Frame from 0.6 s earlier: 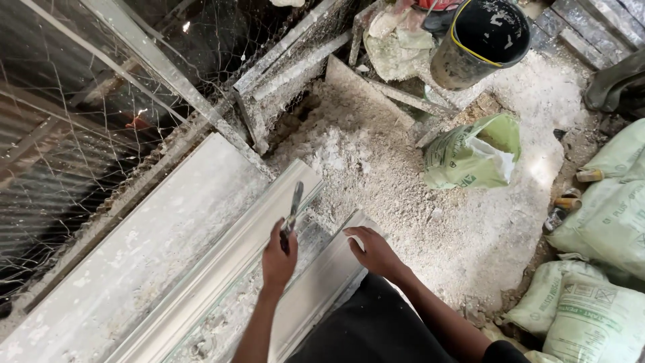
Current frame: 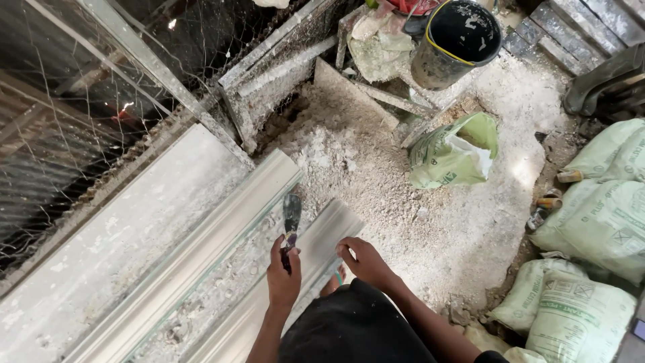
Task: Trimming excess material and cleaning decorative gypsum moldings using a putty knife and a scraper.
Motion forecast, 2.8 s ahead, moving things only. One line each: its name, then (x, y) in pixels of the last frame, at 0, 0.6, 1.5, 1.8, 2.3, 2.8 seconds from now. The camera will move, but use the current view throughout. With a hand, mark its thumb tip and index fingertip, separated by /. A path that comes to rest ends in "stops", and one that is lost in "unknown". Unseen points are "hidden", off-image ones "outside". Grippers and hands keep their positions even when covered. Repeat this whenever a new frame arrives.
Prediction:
putty knife with dark purple handle: (290, 231) (292, 283) outside outside outside outside
left hand: (293, 251)/(281, 236) (299, 307)/(283, 288) outside outside outside outside
right hand: (340, 250)/(340, 249) (336, 290)/(341, 296) outside outside outside outside

